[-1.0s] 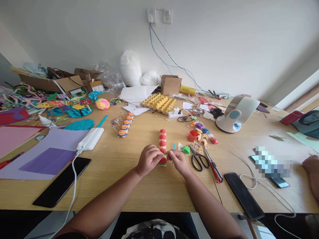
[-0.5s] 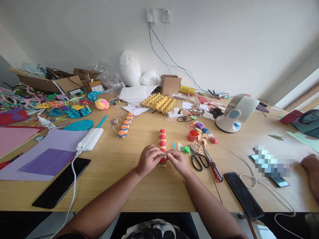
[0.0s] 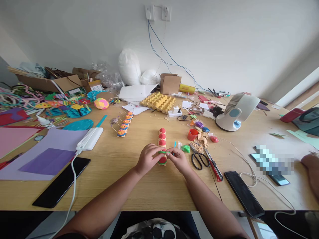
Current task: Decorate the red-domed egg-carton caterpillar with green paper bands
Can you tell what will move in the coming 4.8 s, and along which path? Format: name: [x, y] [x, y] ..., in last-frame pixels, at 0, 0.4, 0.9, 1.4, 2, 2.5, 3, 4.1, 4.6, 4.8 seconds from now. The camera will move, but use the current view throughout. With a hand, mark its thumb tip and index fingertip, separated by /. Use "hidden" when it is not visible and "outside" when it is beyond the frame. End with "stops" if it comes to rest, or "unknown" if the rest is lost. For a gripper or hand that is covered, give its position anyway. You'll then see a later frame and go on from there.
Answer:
thin green strip: [163, 153] [164, 151] [164, 145] [162, 144] [162, 144] stops
left hand: [163, 154]/[166, 148] [161, 151]/[164, 148] [161, 146]/[160, 144] [160, 144]/[160, 143] [162, 147]/[160, 140] [162, 148]/[162, 146] [162, 148]/[162, 144] [158, 145]/[159, 144] stops
right hand: [165, 153]/[165, 154] [168, 149]/[167, 156] [166, 144]/[167, 149] [166, 145]/[164, 145] [165, 144]/[165, 146] [164, 146]/[164, 148] [164, 146]/[164, 147] [166, 146]/[165, 147] stops

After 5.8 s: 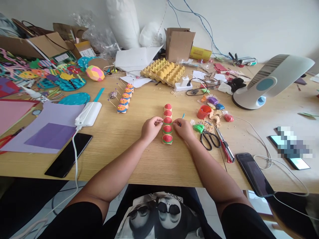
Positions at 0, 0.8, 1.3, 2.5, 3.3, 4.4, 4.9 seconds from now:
thin green strip: [167, 123] [168, 123] [168, 123] [169, 127] [169, 128] stops
left hand: [161, 123]/[163, 122] [161, 122]/[162, 120] [162, 121]/[161, 119] [165, 123]/[167, 126] [166, 127]/[169, 125] [166, 127]/[169, 126] [166, 127]/[169, 128]

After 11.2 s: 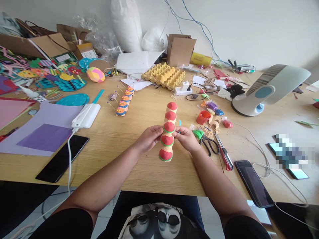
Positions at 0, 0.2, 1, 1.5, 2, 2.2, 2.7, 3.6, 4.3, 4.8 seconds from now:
left hand: [163, 128]/[167, 130] [165, 133]/[168, 130] [164, 131]/[166, 130] [162, 128]/[166, 133] [164, 130]/[168, 129] [164, 131]/[167, 131] [167, 133]/[169, 133] stops
right hand: [172, 134]/[171, 132] [172, 134]/[171, 133] [172, 134]/[170, 133] [171, 134]/[170, 133] [171, 133]/[170, 132] [171, 134]/[171, 133] [169, 135]/[173, 139] [171, 134]/[171, 135] stops

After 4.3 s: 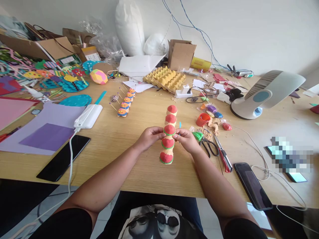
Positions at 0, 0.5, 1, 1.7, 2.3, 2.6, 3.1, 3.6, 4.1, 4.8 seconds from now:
small blue stick tool: [180, 125] [181, 126] [177, 126] [177, 127] [177, 129] [177, 129] [177, 129] [177, 128] [177, 129] [177, 141]

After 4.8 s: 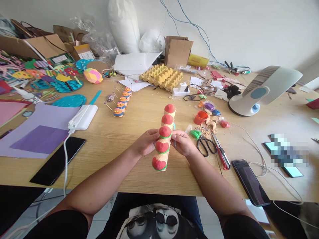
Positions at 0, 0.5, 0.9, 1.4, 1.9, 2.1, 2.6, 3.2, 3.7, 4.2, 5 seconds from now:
red-domed egg-carton caterpillar: [165, 133] [165, 132] [165, 132] [166, 131] [167, 131] [167, 131] [166, 132] [166, 132] [165, 132] [160, 129] [160, 128]
thin green strip: [165, 137] [165, 137] [165, 136] [166, 135] [167, 136] [167, 135] [166, 135] [166, 136] [165, 137] [160, 132] [160, 132]
small blue stick tool: [175, 139] [176, 140] [175, 126] [177, 125] [177, 124] [174, 126] [174, 126] [175, 125] [176, 125] [179, 125] [167, 133]
left hand: [160, 132]/[165, 137] [160, 133]/[165, 136] [161, 132]/[165, 136] [161, 133]/[165, 132] [163, 134]/[164, 135] [160, 132]/[165, 133] [160, 130]/[163, 135] [161, 133]/[165, 134] [158, 125]/[168, 130] [157, 122]/[161, 129] [156, 122]/[157, 128]
right hand: [172, 135]/[169, 136] [173, 134]/[171, 137] [172, 134]/[171, 138] [169, 134]/[168, 134] [170, 136]/[169, 135] [174, 134]/[170, 135] [173, 134]/[170, 135] [173, 134]/[171, 136] [171, 134]/[169, 136] [174, 128]/[175, 122] [168, 134]/[172, 137]

